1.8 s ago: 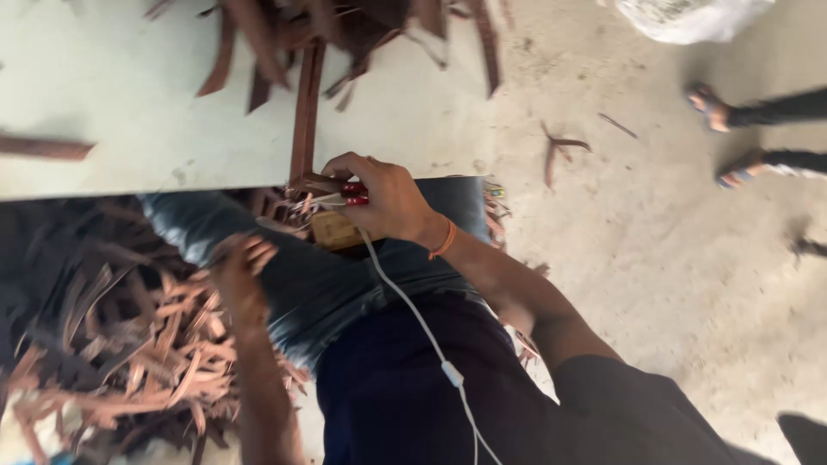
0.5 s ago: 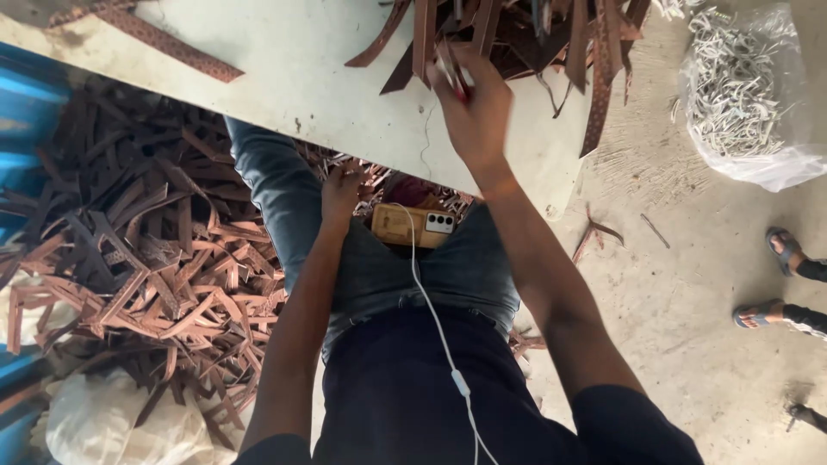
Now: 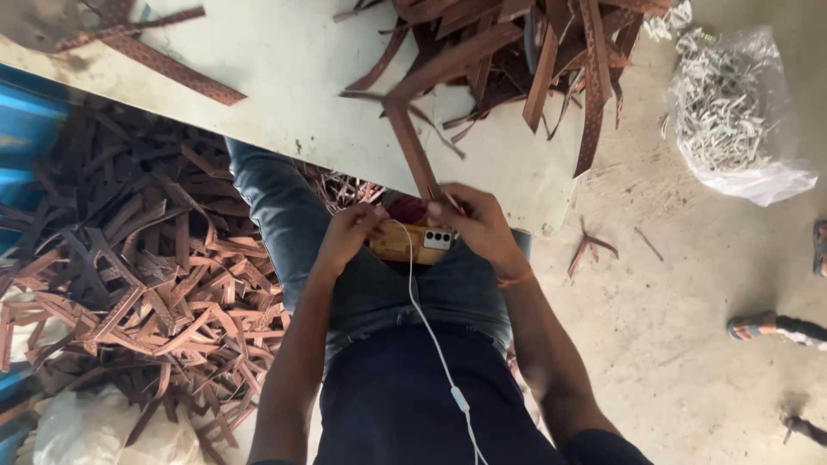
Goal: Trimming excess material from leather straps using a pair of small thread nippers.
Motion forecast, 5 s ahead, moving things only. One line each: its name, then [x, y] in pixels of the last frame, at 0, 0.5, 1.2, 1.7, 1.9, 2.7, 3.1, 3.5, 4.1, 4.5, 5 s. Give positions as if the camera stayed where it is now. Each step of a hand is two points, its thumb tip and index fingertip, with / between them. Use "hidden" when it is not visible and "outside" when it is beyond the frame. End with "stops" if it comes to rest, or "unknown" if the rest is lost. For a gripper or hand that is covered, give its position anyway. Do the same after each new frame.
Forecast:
red-handled thread nippers: [450, 204] [479, 234] [451, 183] [459, 175] [440, 177] [482, 194] [464, 182] [467, 183] [463, 181] [465, 176] [462, 174]
brown Y-shaped leather strap: [401, 106] [411, 162] [435, 146] [441, 140] [446, 145] stops
left hand: [375, 208]/[383, 215] [393, 183]/[397, 172] [433, 181]/[425, 158] [420, 190]/[437, 165] [426, 186]/[436, 170] [439, 168]/[438, 170] [436, 169]/[437, 170] [440, 170]/[440, 170] [437, 166]/[435, 166] [437, 165]/[436, 166] [438, 173]/[437, 170]
right hand: [434, 206]/[427, 200] [487, 245]/[469, 221] [458, 195]/[457, 169] [462, 189]/[467, 174] [441, 190]/[443, 175] [465, 195]/[477, 169] [469, 185]/[468, 172] [469, 186]/[468, 173] [467, 182]/[466, 173] [468, 180]/[467, 167] [461, 175]/[462, 168]

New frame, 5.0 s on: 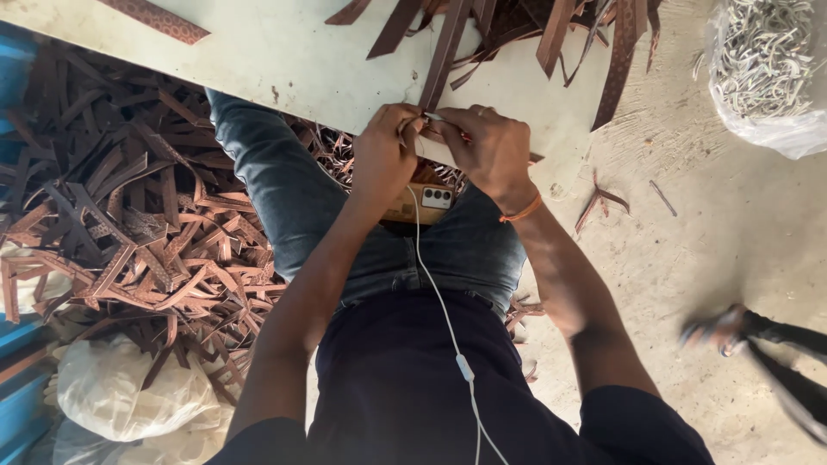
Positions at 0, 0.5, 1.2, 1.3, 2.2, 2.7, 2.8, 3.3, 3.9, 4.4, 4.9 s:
left hand: [416, 121]/[416, 117] [415, 123]/[415, 116] [410, 119]/[412, 114] [412, 120]/[412, 115] [408, 128]/[406, 118] [398, 119]/[399, 115] [398, 119]/[399, 114] [393, 120]/[397, 115] [400, 120]/[401, 117] [389, 114]/[392, 112] [393, 115]/[394, 113]

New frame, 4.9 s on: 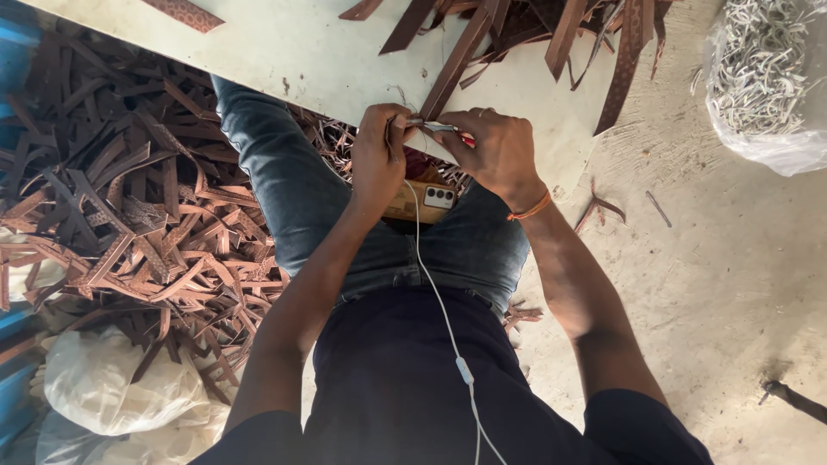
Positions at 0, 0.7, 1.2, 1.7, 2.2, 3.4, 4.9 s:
red-handled thread nippers: [448, 129] [445, 128] [441, 124] [437, 129] [435, 123] [438, 132] [597, 139]
brown Y-shaped leather strap: [435, 99] [433, 96] [431, 94] [432, 96] [430, 93] [107, 216] [107, 216]
left hand: [402, 116]/[404, 115] [392, 115]/[402, 115] [385, 117]/[396, 115] [386, 114]/[398, 114] [388, 116]/[397, 115] [353, 152]/[356, 146] [381, 158]/[385, 151]
right hand: [439, 134]/[443, 122] [437, 133]/[440, 119] [431, 124]/[432, 116] [433, 130]/[431, 123] [428, 125]/[430, 119] [426, 134]/[417, 108] [582, 131]/[578, 119]

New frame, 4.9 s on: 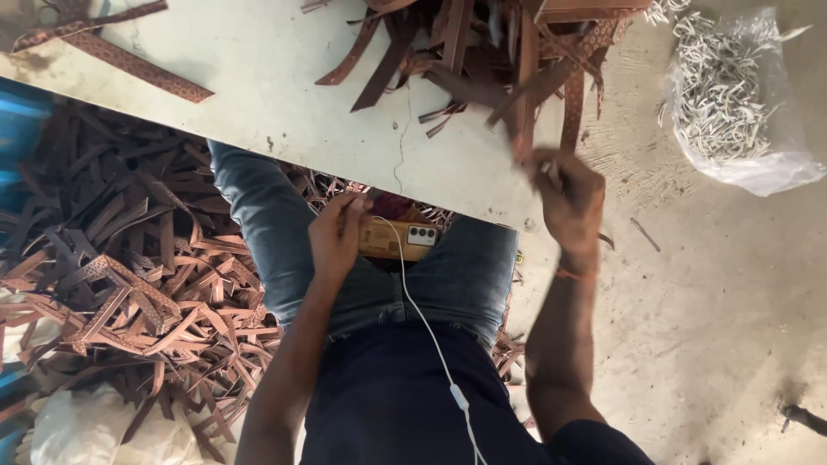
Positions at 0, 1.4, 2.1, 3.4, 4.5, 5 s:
red-handled thread nippers: [549, 172] [419, 163] [416, 188] [404, 167] stops
brown Y-shaped leather strap: [523, 110] [386, 130] [392, 139] stops
left hand: [358, 201]/[362, 195] [388, 171]/[380, 154] [393, 187]/[389, 161] [385, 165]/[382, 160] stops
right hand: [535, 165]/[530, 155] [428, 174]/[413, 146] [400, 189]/[390, 171] [405, 169]/[404, 160] [413, 174]/[410, 161] [408, 173]/[405, 166]

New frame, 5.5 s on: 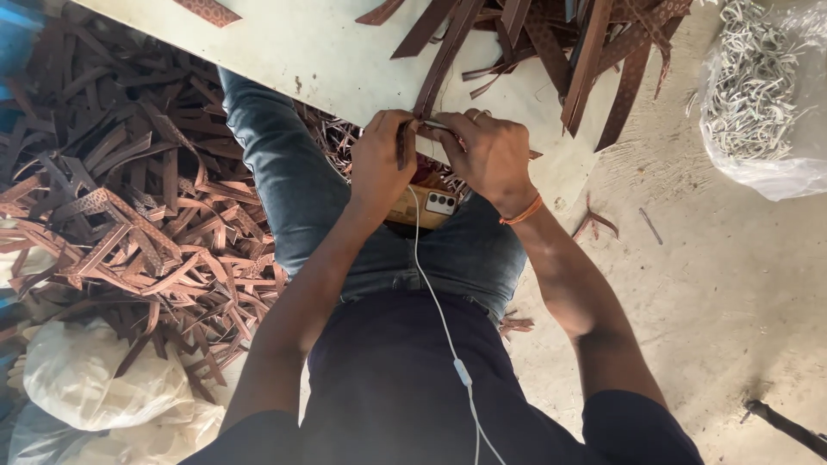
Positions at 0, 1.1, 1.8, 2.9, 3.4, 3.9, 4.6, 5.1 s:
red-handled thread nippers: [438, 127] [447, 128] [442, 127] [449, 133] [449, 169] [458, 136] [449, 158] [568, 87]
brown Y-shaped leather strap: [426, 99] [424, 99] [424, 97] [423, 97] [413, 125] [425, 111] [417, 109] [116, 209]
left hand: [410, 125]/[409, 122] [400, 120]/[403, 119] [395, 118]/[402, 121] [392, 119]/[402, 118] [375, 147]/[382, 146] [377, 118]/[382, 114] [334, 170]/[340, 164] [366, 141]/[366, 135]
right hand: [438, 129]/[439, 118] [435, 127]/[441, 113] [434, 129]/[438, 117] [431, 130]/[445, 108] [449, 172]/[444, 150] [458, 142]/[460, 130] [440, 162]/[433, 139] [547, 67]/[569, 39]

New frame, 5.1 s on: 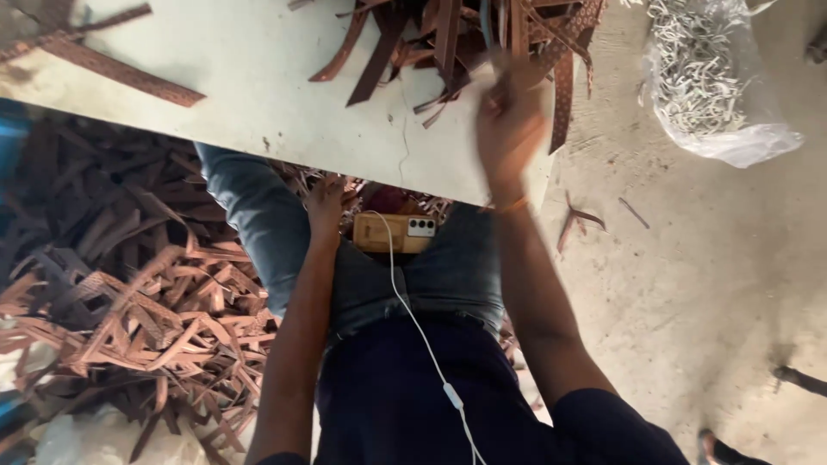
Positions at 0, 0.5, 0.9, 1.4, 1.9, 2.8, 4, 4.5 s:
red-handled thread nippers: [500, 98] [508, 99] [467, 182] [425, 184] [436, 148] [431, 174] [399, 158] [403, 157]
brown Y-shaped leather strap: hidden [511, 38] [436, 93] [375, 139] [387, 134] stops
left hand: [340, 180]/[340, 174] [351, 182]/[355, 184] [357, 184]/[360, 185] [379, 202]/[375, 198] [385, 164]/[380, 151] [380, 150]/[379, 147] [384, 151]/[382, 151] [378, 148]/[379, 146]
right hand: [478, 85]/[489, 58] [490, 90]/[527, 57] [468, 161]/[463, 132] [425, 194]/[409, 156] [430, 155]/[428, 135] [414, 172]/[423, 151] [408, 162]/[400, 149] [414, 165]/[402, 146]

